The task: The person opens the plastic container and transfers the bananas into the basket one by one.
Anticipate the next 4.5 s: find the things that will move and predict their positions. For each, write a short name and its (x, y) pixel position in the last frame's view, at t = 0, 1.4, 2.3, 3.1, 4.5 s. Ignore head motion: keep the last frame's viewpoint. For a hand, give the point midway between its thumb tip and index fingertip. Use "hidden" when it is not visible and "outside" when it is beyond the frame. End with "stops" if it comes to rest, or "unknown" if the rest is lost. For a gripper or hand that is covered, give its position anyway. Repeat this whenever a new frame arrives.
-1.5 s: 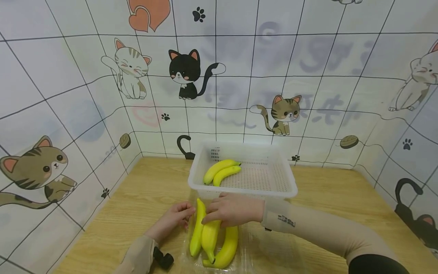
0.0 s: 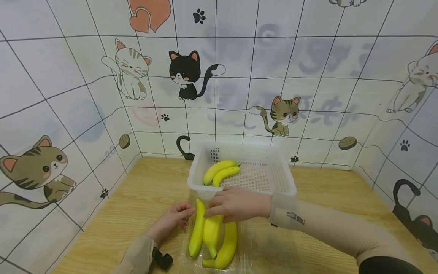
yellow banana: (213, 229) (219, 193) (222, 176) (224, 170) (228, 177)
right hand: (217, 221) (224, 190) (226, 174) (230, 169) (231, 178)

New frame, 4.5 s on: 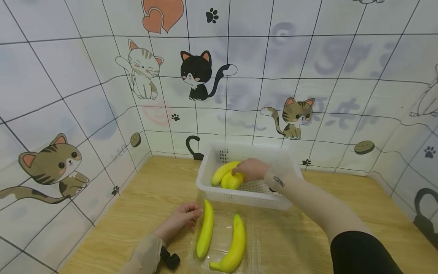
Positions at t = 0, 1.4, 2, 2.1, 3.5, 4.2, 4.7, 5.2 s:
yellow banana: (238, 247) (238, 247) (238, 247) (238, 247) (236, 252) (231, 248) (227, 242) (222, 239)
right hand: (240, 180) (245, 179) (240, 169) (239, 171) (233, 249) (234, 255) (225, 249) (221, 244)

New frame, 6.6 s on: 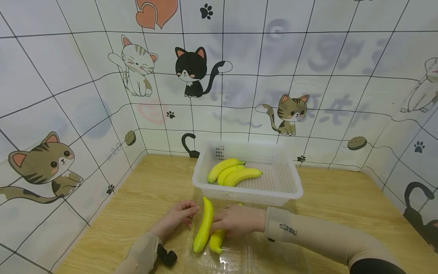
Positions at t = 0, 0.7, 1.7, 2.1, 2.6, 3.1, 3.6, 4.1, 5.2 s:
yellow banana: (218, 235) (216, 233) (214, 227) (214, 225) (213, 220) (216, 206) (221, 194) (228, 180) (237, 172)
right hand: (220, 234) (219, 231) (216, 225) (217, 221) (217, 216) (219, 204) (225, 194) (232, 182) (241, 172)

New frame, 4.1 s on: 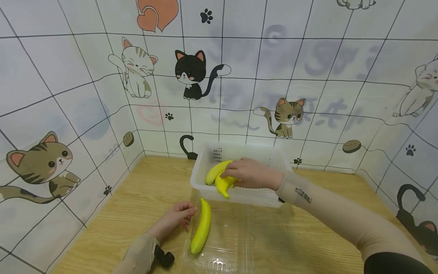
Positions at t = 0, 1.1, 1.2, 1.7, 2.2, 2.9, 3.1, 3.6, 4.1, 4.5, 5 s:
yellow banana: (227, 181) (235, 173) (235, 175) (236, 177) (239, 180) (240, 182) (241, 182) (241, 183) (241, 183) (243, 183) (250, 182)
right hand: (231, 183) (239, 173) (239, 174) (239, 177) (240, 181) (242, 183) (242, 184) (241, 184) (242, 187) (242, 186) (241, 176)

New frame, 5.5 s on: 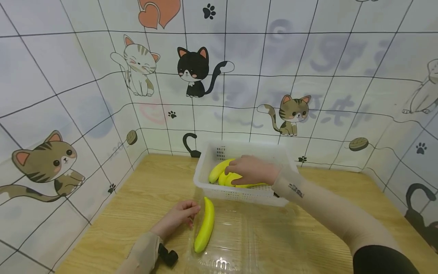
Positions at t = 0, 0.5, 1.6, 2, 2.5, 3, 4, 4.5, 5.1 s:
yellow banana: (207, 225) (207, 225) (208, 228) (208, 229) (210, 231) (212, 232) stops
right hand: (232, 181) (219, 215) (209, 228) (209, 229) (209, 231) (211, 233) (213, 232) stops

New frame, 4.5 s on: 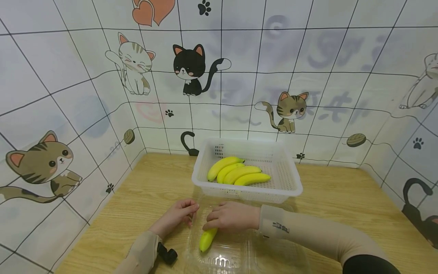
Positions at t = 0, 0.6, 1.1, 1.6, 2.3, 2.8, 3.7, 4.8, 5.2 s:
yellow banana: (212, 230) (213, 230) (213, 227) (213, 224) (212, 219) (213, 215) (214, 194) (231, 174) (239, 171)
right hand: (213, 230) (213, 229) (216, 226) (215, 223) (214, 217) (215, 214) (218, 192) (235, 174) (242, 172)

